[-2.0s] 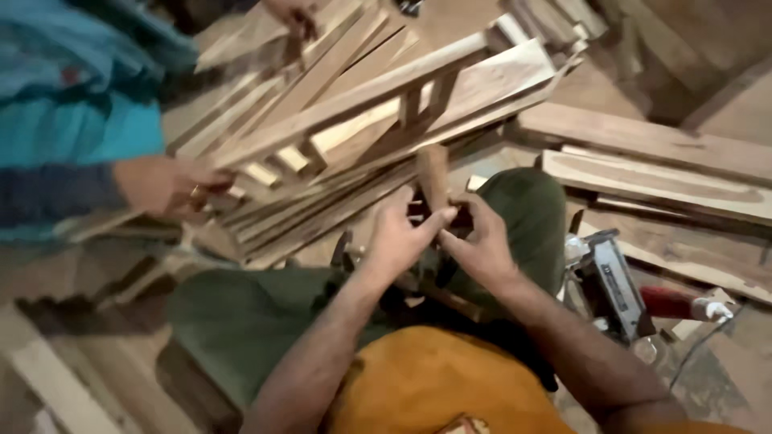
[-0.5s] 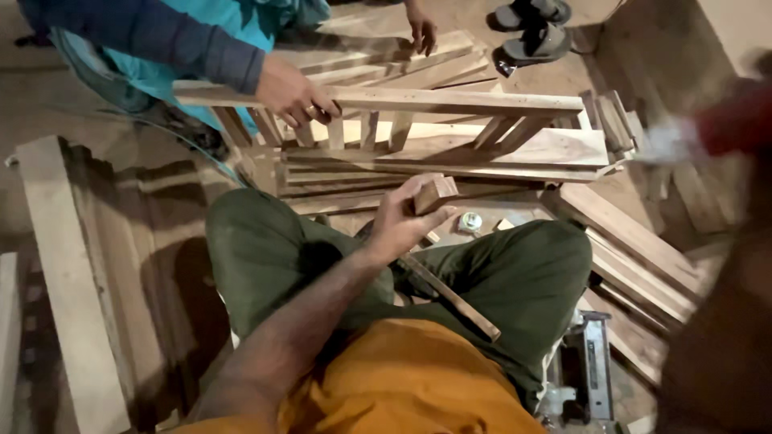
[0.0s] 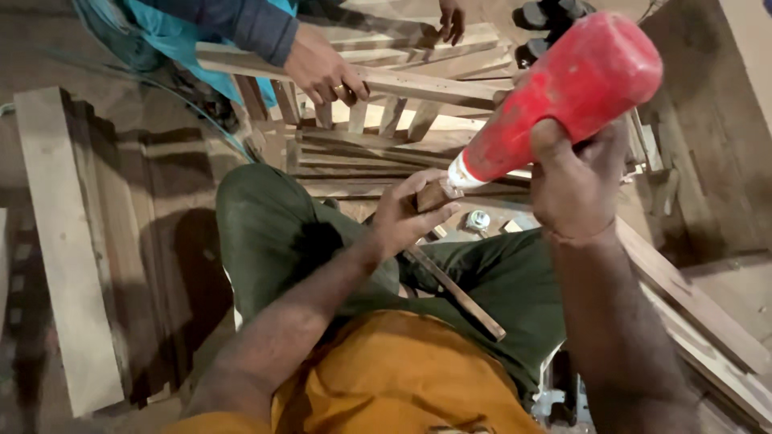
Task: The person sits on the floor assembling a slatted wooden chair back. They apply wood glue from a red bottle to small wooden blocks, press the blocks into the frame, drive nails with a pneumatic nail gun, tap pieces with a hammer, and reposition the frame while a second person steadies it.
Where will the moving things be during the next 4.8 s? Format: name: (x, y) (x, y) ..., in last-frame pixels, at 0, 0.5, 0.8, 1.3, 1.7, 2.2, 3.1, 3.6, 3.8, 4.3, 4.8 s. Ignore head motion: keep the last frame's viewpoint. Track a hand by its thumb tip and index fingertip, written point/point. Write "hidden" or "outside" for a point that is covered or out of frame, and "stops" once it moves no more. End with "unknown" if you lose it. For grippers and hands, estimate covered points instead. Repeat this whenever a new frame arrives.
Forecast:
short wooden slat: (434, 195) (442, 197) (446, 197) (451, 199) (418, 205) (420, 220) (453, 195) (446, 196) (446, 194) (445, 189) (449, 199)
red glue bottle: (557, 99) (583, 124) (598, 131) (617, 134) (754, 289) (623, 389) (645, 386) stops
left hand: (453, 211)/(451, 178) (461, 212)/(459, 183) (465, 214)/(462, 184) (467, 214)/(465, 189) (435, 227)/(421, 210) (431, 242)/(410, 225) (459, 209)/(456, 170) (454, 212)/(449, 169) (451, 212)/(447, 170) (456, 204)/(442, 166) (460, 226)/(452, 213)
right hand: (541, 132)/(545, 88) (547, 142)/(557, 105) (552, 142)/(566, 109) (577, 139)/(585, 109) (741, 279)/(720, 267) (624, 408)/(625, 379) (465, 227)/(482, 178) (450, 236)/(467, 180) (449, 237)/(466, 178) (452, 237)/(470, 186) (464, 212)/(479, 170)

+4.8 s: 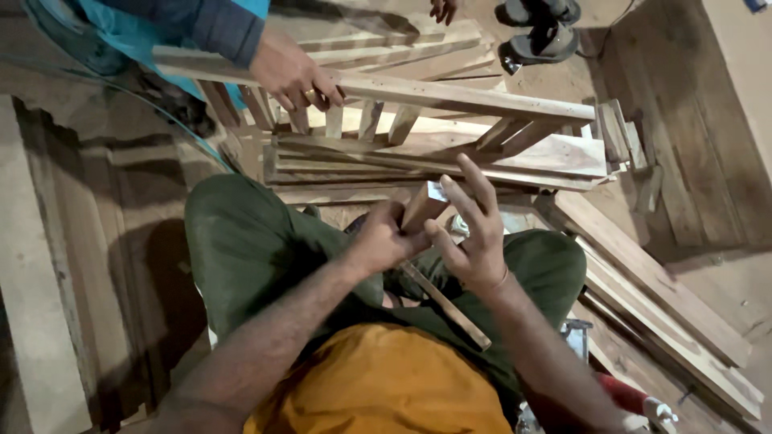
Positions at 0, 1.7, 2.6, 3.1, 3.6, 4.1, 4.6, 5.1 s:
short wooden slat: (423, 207) (347, 184) (471, 171) (481, 172) (469, 181) (381, 171) (389, 174) (440, 152)
small pale wooden spacer block: hidden hidden (431, 230) (431, 230) (431, 230) (448, 200) (465, 171) (486, 143)
left hand: (433, 235)/(427, 221) (356, 196)/(343, 188) (458, 171)/(452, 129) (445, 103)/(438, 73) (468, 185)/(458, 148) (388, 186)/(380, 166) (396, 182)/(390, 167) (450, 164)/(446, 142)
right hand: (432, 224)/(445, 182) (410, 225)/(420, 215) (456, 185)/(468, 177) (457, 179)/(471, 173) (447, 186)/(463, 174) (403, 232)/(418, 218) (458, 172)/(458, 161) (493, 142)/(488, 138)

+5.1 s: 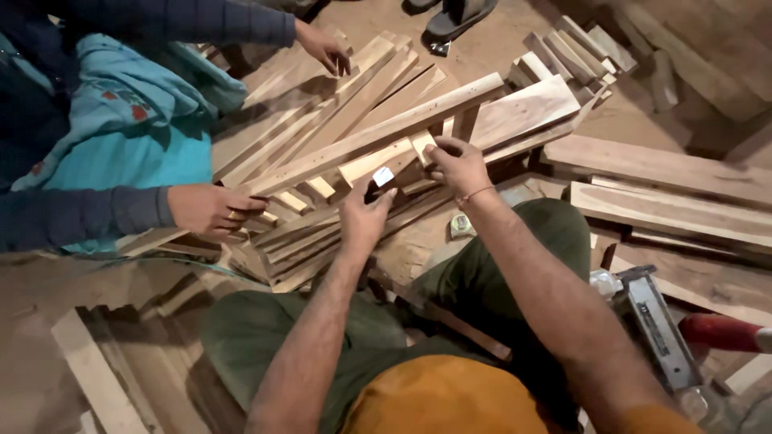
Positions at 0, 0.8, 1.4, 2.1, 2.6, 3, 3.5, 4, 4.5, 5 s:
short wooden slat: (379, 184) (397, 158) (397, 153) (396, 152) (395, 153) (394, 156) hidden hidden hidden hidden
left hand: (393, 190)/(381, 172) (401, 171)/(393, 157) (400, 160)/(392, 150) (403, 159)/(392, 156) (402, 160)/(392, 155) (402, 161)/(393, 155) (405, 166)/(383, 163) (405, 153)/(394, 123) (401, 150)/(388, 132) (401, 149)/(384, 136)

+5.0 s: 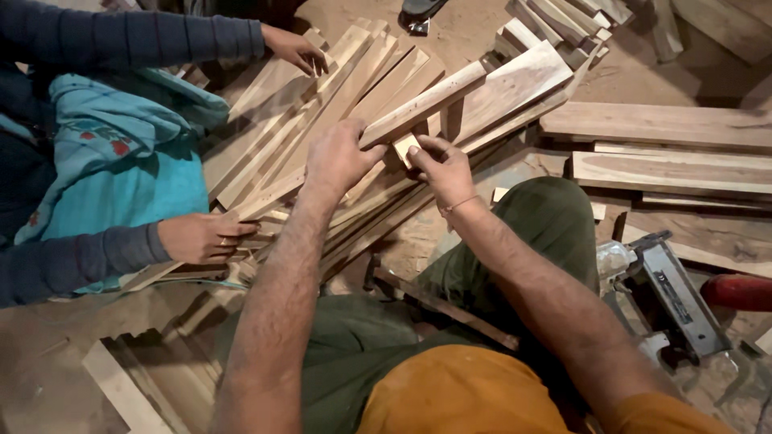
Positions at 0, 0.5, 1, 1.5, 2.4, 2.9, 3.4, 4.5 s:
small pale wooden spacer block: (408, 149) (410, 152) (412, 261) stops
pneumatic nail gun: (667, 299) (667, 299) (667, 299) (662, 293) (667, 296) outside (539, 65) (413, 77)
slatted wooden chair back frame: (326, 171) (325, 172) (323, 175) (321, 178) (312, 182) (306, 185) (304, 186) (296, 191)
right hand: (414, 149)/(415, 141) (418, 156)/(420, 146) (545, 189)/(557, 175) (623, 304)/(671, 282) (609, 283)/(646, 267) (759, 225)/outside (594, 77)/(602, 39) (475, 74)/(482, 61)

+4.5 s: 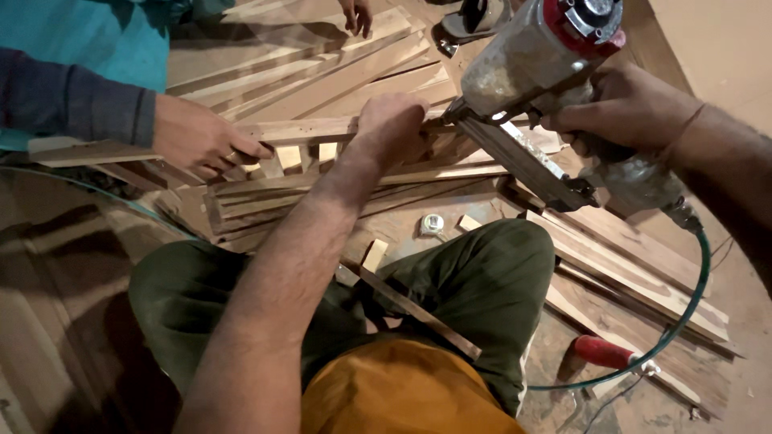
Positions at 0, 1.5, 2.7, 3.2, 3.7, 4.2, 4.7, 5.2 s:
pneumatic nail gun: (555, 102) (551, 109) (633, 309) (553, 388) (543, 374) (530, 392) stops
slatted wooden chair back frame: (316, 142) (324, 142) (334, 142) stops
left hand: (424, 141)/(418, 129) (433, 145)/(421, 68) (420, 144)/(422, 115) (428, 135)/(418, 110) (420, 178)/(413, 158) (380, 221)/(376, 223) (369, 240)/(367, 237) (342, 236)/(344, 231)
right hand: (557, 123)/(558, 116) (529, 127)/(528, 102) (614, 304)/(610, 306) (515, 370)/(540, 356) (532, 361)/(553, 353) (539, 273)/(554, 265) (544, 273)/(553, 271) (570, 218)/(565, 221)

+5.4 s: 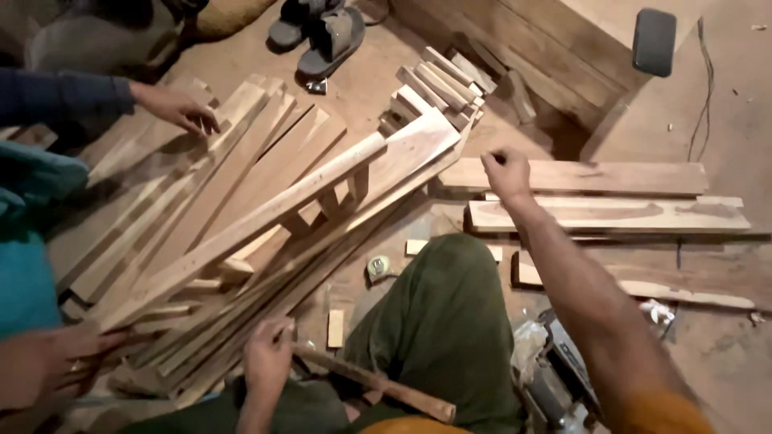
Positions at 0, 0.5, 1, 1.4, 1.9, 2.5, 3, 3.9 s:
short wooden slat: hidden hidden hidden (315, 273) (286, 249) (274, 245) (275, 247) (302, 306)
left hand: (287, 329)/(288, 324) (293, 349)/(289, 339) (307, 334)/(303, 339) (326, 290)/(314, 272) (295, 283)/(257, 260) (253, 303)/(226, 284) (263, 254)/(241, 224) (315, 327)/(309, 315)
right hand: (479, 148)/(482, 152) (450, 101)/(461, 95) (494, 82)/(482, 76) (356, 294)/(345, 278) (280, 260)/(280, 239) (262, 266)/(273, 237) (266, 264)/(271, 230) (339, 348)/(338, 313)

